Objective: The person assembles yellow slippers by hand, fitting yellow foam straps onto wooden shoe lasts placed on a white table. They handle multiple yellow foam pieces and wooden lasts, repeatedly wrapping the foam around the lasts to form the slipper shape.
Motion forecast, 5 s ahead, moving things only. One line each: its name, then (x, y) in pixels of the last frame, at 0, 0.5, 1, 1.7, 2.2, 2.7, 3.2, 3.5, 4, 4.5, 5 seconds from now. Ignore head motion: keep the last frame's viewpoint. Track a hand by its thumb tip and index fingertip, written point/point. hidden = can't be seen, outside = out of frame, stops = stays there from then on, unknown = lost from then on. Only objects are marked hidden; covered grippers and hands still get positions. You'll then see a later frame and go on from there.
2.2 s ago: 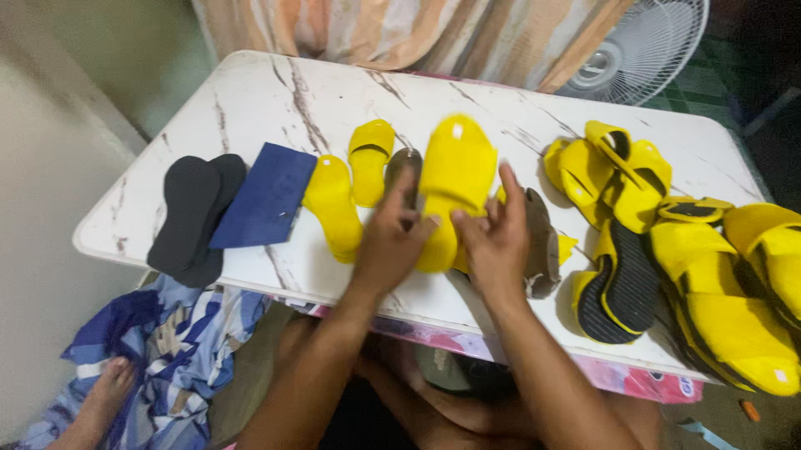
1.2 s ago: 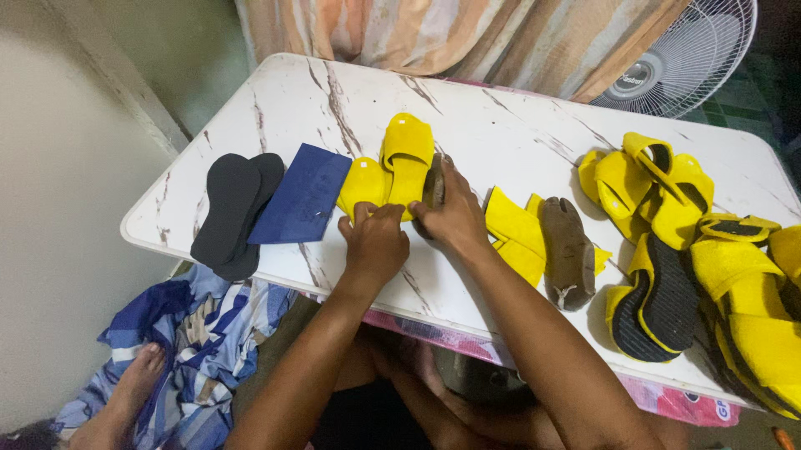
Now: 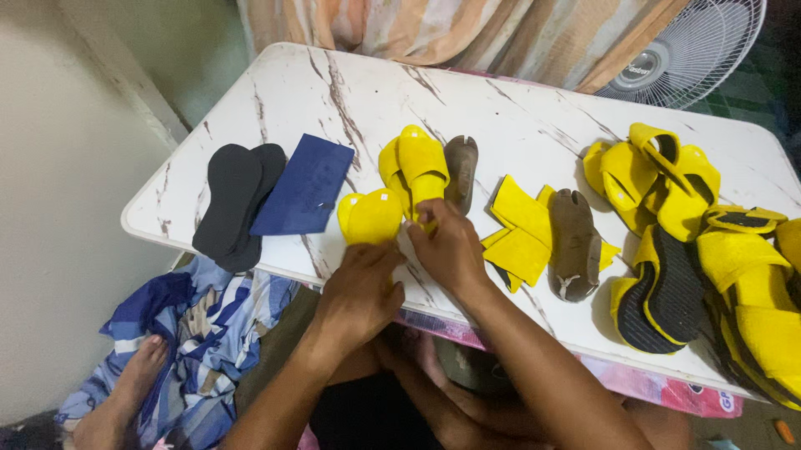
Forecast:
yellow foam insole: (373, 228) (377, 239) (407, 223) (529, 252) (491, 255) (480, 248) (486, 250) (498, 249) (524, 249) (525, 251) (542, 255)
stack of yellow insoles: (352, 225) (354, 225) (378, 250) stops
wooden shoe last: (459, 172) (459, 172) (459, 172) (459, 172) (459, 172) (456, 170) (538, 170) (517, 243) (509, 238) stops
left hand: (401, 285)/(401, 254) (385, 283)/(355, 241) (404, 274)/(369, 224) (512, 224)/(521, 213) (498, 222)/(510, 214) (496, 225)/(505, 215) (489, 219)/(498, 195) (475, 198)/(501, 187) (487, 182)/(512, 175) (507, 216)/(517, 185) (513, 214)/(522, 187)
right hand: (410, 222)/(419, 208) (380, 243)/(399, 211) (418, 215)/(420, 196) (528, 239)/(531, 218) (485, 166)/(505, 140) (460, 151)/(477, 159) (537, 203)/(574, 154) (509, 290)/(546, 239) (497, 285)/(535, 240) stops

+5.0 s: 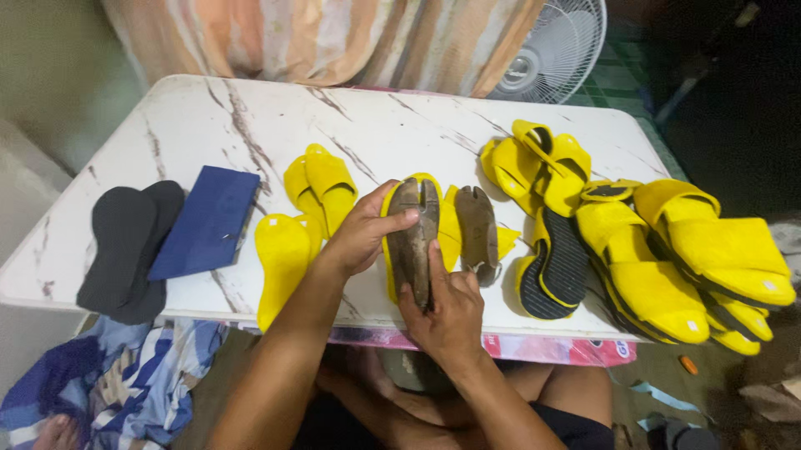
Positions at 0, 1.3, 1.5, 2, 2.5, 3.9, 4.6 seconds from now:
yellow foam insole: (389, 247) (404, 239) (369, 234) (323, 238) (334, 240) (405, 275) (395, 234)
wooden shoe last: (413, 243) (431, 241) (395, 235) (350, 235) (360, 237) (426, 268) (418, 226)
wooden shoe last: (477, 233) (509, 230) (488, 230) (384, 184) (347, 181) stops
yellow foam strap: (448, 222) (448, 222) (448, 222) (448, 222) (448, 222) (486, 156) (550, 24)
left hand: (414, 214)/(422, 189) (435, 199)/(445, 178) (397, 189)/(406, 170) (349, 190)/(361, 166) (358, 196)/(371, 171) (425, 222)/(433, 217) (416, 189)/(424, 164)
right hand: (407, 288)/(437, 241) (485, 238)/(512, 216) (475, 229)/(493, 235) (381, 198)/(396, 189) (383, 204)/(385, 184) (498, 131)/(497, 124) (573, 85)/(626, 33)

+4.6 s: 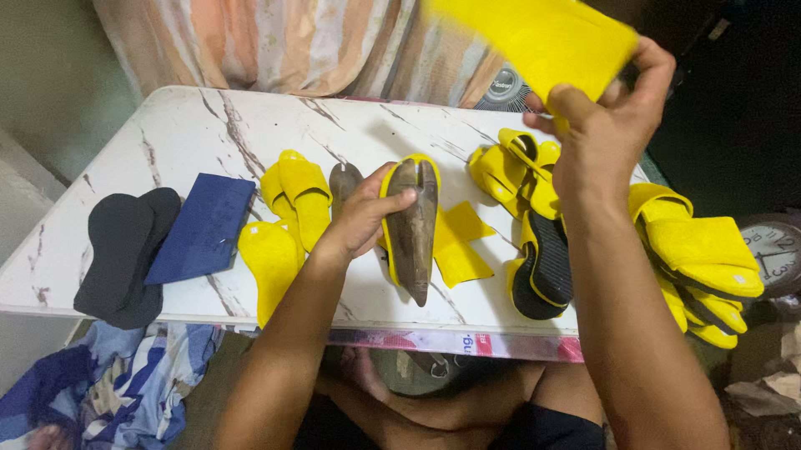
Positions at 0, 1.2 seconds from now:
yellow foam insole: (389, 238) (395, 197)
yellow foam strap: (538, 37) (407, 258)
left hand: (410, 193)/(418, 169) (423, 214)/(431, 181)
right hand: (560, 94)/(608, 47) (460, 250)/(466, 226)

